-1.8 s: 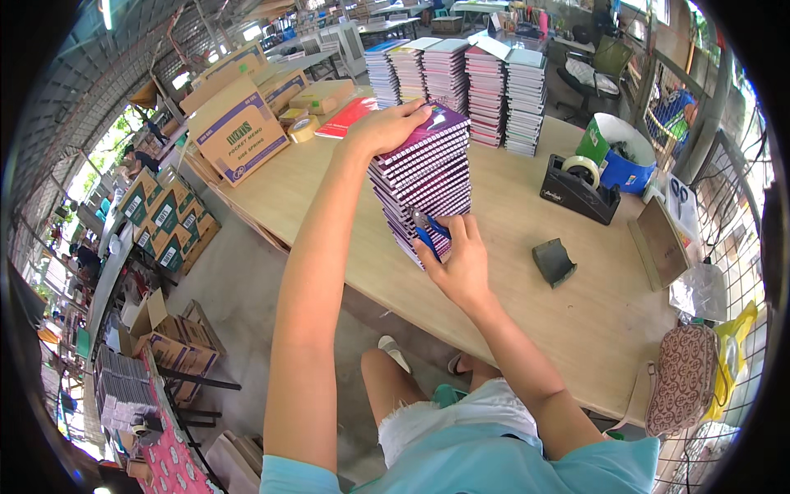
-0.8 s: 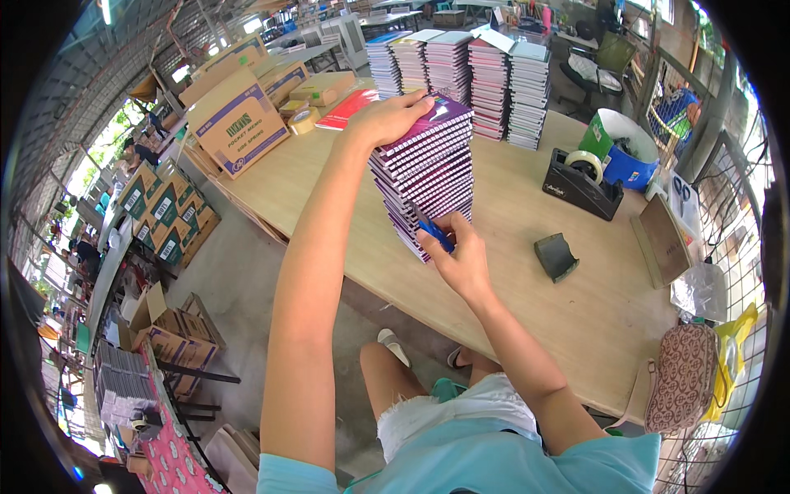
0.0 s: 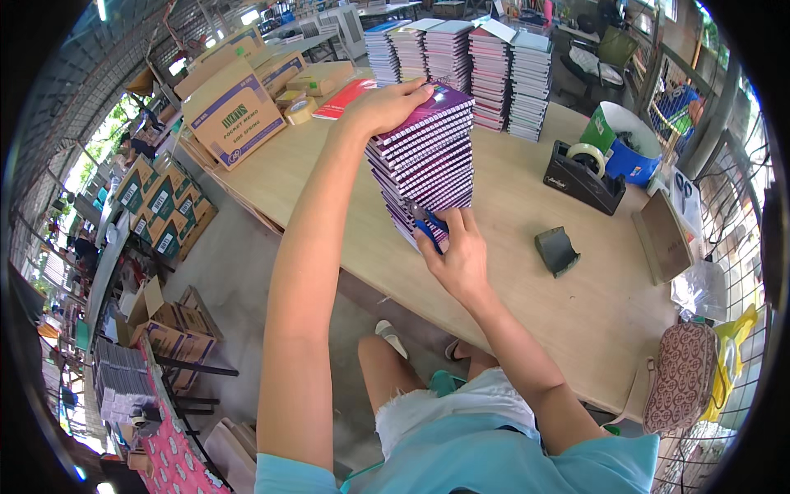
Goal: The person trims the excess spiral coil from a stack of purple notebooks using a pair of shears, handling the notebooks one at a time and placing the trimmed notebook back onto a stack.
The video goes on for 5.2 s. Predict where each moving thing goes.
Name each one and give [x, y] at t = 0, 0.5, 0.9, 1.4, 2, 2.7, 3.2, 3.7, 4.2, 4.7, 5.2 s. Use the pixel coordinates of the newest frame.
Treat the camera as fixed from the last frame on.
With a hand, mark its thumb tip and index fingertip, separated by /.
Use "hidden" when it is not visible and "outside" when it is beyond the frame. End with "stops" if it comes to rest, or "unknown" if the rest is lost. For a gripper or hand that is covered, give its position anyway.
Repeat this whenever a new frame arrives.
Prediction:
blue-handled shears: [426, 222] [425, 228] [433, 232] [436, 232] [437, 239] [433, 244] [433, 246] [436, 250] stops
right hand: [423, 231]/[440, 224] [420, 239]/[438, 229] [425, 240]/[442, 232] [430, 243]/[448, 231] [431, 248]/[449, 236] [430, 248]/[447, 235] [431, 254]/[449, 240] [432, 257]/[450, 248] [438, 258]/[452, 249] [436, 264]/[452, 253] [435, 265]/[441, 264]

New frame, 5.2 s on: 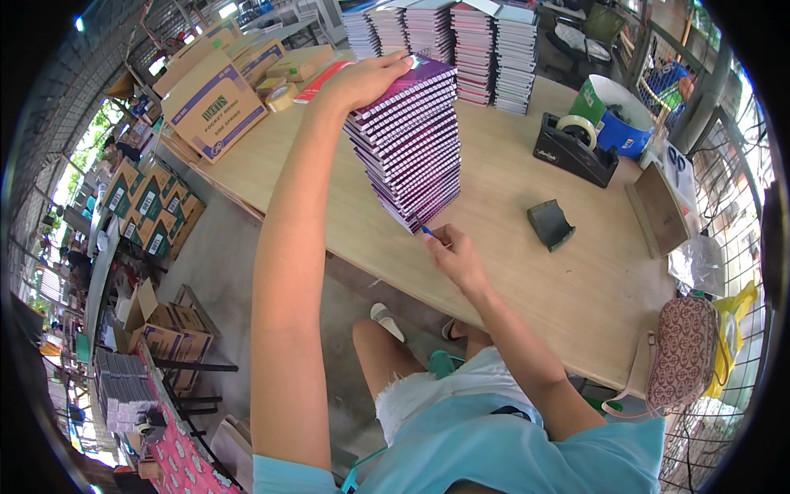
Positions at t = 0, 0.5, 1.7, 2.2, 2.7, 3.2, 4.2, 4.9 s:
blue-handled shears: [427, 231] [431, 230] [432, 235] [429, 246] [416, 250] stops
left hand: [410, 61]/[403, 53] [403, 61]/[399, 52] [411, 55]/[400, 61] [405, 53]/[401, 65] [415, 51]/[409, 68] [417, 49]/[412, 65] [416, 52]/[413, 75] [415, 52]/[412, 74]
right hand: [426, 243]/[432, 242] [427, 245]/[439, 226] [428, 244]/[436, 243] [429, 249]/[439, 237] [430, 254]/[442, 234] [436, 250]/[448, 236] [439, 241]/[451, 240] [434, 242]/[444, 229]

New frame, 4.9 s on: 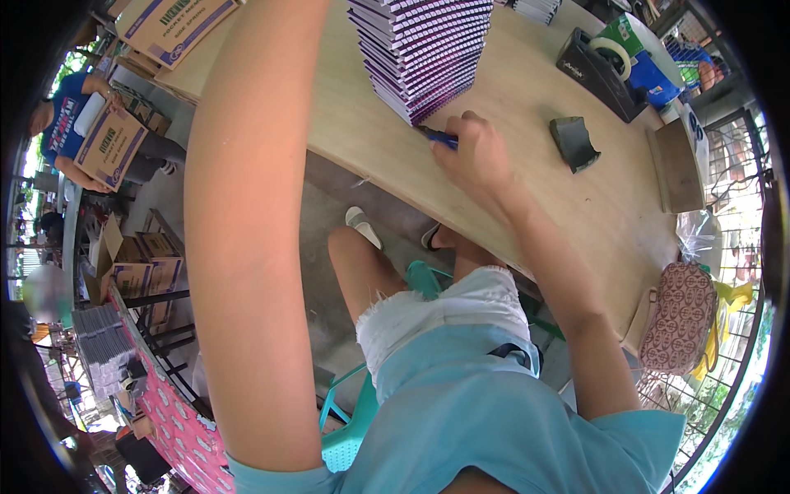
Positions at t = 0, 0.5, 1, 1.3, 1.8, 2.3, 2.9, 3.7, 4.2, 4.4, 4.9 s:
stack of purple spiral notebooks: [417, 52] [417, 52] [410, 16] [443, 17] [435, 34] [436, 57] stops
blue-handled shears: [439, 137] [544, 181] [605, 179] [605, 179] [605, 179] [599, 175] [494, 169] [484, 177] stops
left hand: outside outside [349, 69]/[364, 83] [450, 127]/[439, 117] [521, 130]/[499, 110] [411, 156]/[384, 126] [413, 136]/[407, 124] [416, 133]/[409, 123] [416, 133]/[410, 124] [416, 132]/[410, 124] [419, 131]/[412, 117]
right hand: [440, 139]/[452, 126] [522, 195]/[539, 168] [441, 86]/[450, 86] [524, 53]/[478, 57] [473, 15]/[442, 27] [527, 196]/[542, 175] [445, 170]/[472, 141] [441, 161]/[466, 143] [444, 158]/[472, 137] stops

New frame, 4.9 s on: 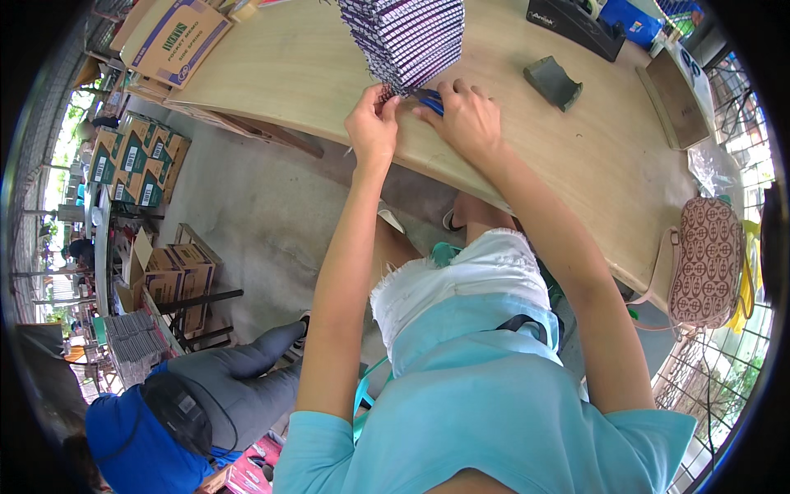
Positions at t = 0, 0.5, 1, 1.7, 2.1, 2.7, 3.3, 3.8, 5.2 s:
blue-handled shears: [427, 99] [427, 96] [441, 92] [439, 91] [443, 88] [439, 85] [450, 81] [454, 73] [443, 66]
bunch of black coil offcuts: [383, 100] [378, 102] [378, 104] [375, 97] [375, 95] [373, 95] [369, 101] [369, 103] [368, 82]
left hand: [395, 97]/[387, 87] [393, 97]/[383, 84] [392, 94]/[386, 86] [390, 87]/[385, 81] [388, 87]/[383, 77] [387, 91]/[384, 78] [381, 92]/[379, 82] [388, 87]/[376, 81] [383, 71]/[373, 69]
right hand: [418, 114]/[444, 97] [416, 113]/[447, 94] [422, 111]/[454, 96] [414, 110]/[441, 98] [416, 107]/[448, 90] [412, 106]/[440, 83] [420, 103]/[445, 88] [420, 101]/[450, 80] [409, 100]/[438, 84]

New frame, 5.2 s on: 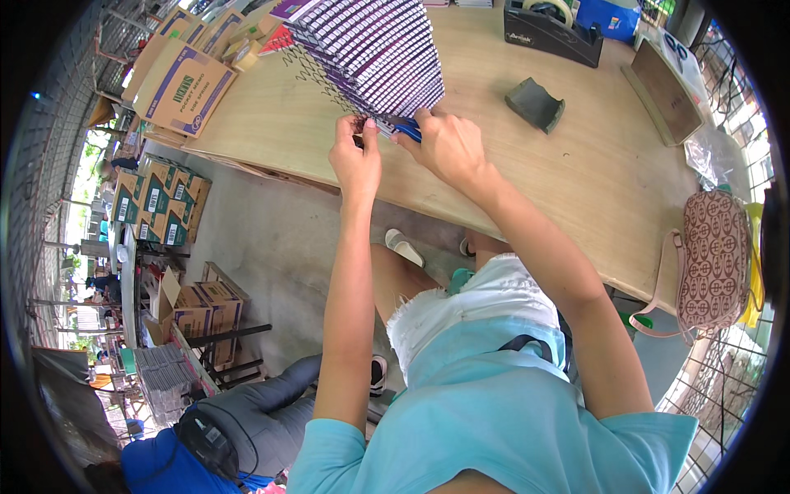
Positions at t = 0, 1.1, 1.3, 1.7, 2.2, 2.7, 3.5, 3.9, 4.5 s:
blue-handled shears: [405, 126] [408, 121] [405, 118] [406, 118] [405, 113] [399, 108] [401, 97] [393, 97] [396, 93]
bunch of black coil offcuts: [359, 133] [353, 130] [353, 129] [352, 131] [345, 127] [344, 121] [338, 118] [338, 110] [331, 110]
left hand: [371, 121]/[363, 120] [364, 116]/[360, 118] [365, 115]/[360, 117] [363, 118]/[357, 117] [358, 113]/[353, 113] [361, 104]/[352, 105] [352, 102]/[345, 102] [353, 96]/[345, 95] [345, 92]/[346, 95]
right hand: [398, 147]/[424, 126] [400, 138]/[427, 116] [399, 132]/[426, 106] [398, 134]/[426, 110] [394, 134]/[423, 111] [388, 125]/[419, 100] [390, 117]/[421, 90] stops

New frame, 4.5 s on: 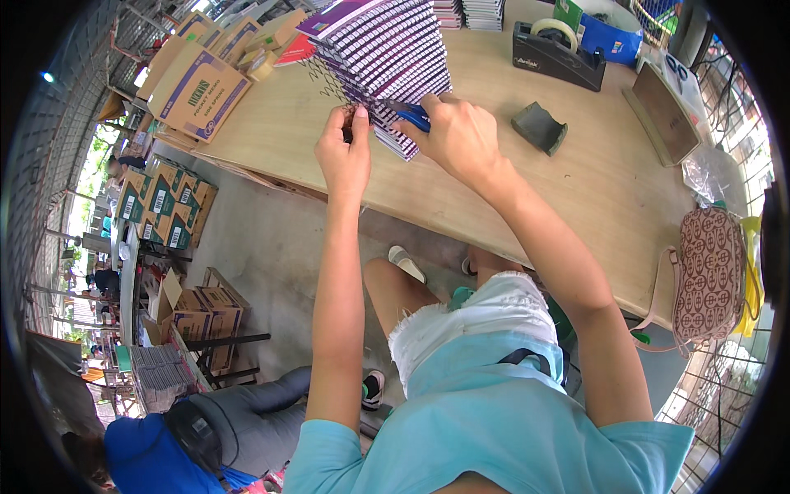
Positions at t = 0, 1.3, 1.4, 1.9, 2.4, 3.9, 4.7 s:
blue-handled shears: [410, 114] [408, 107] [415, 99] [635, 142] [635, 132] [399, 99] [408, 85]
bunch of black coil offcuts: [348, 126] [343, 122] [338, 125] [568, 47] hidden hidden hidden
left hand: [362, 109]/[362, 112] [356, 104]/[353, 109] [353, 107]/[354, 112] [558, 27]/[570, 41] [583, 40]/[585, 41] [348, 92]/[343, 89] [342, 93]/[335, 89]
right hand: [400, 134]/[430, 113] [397, 122]/[428, 106] [407, 116]/[438, 101] [652, 136]/[620, 125] [644, 127]/[615, 118] [401, 124]/[426, 94] [403, 106]/[432, 77]

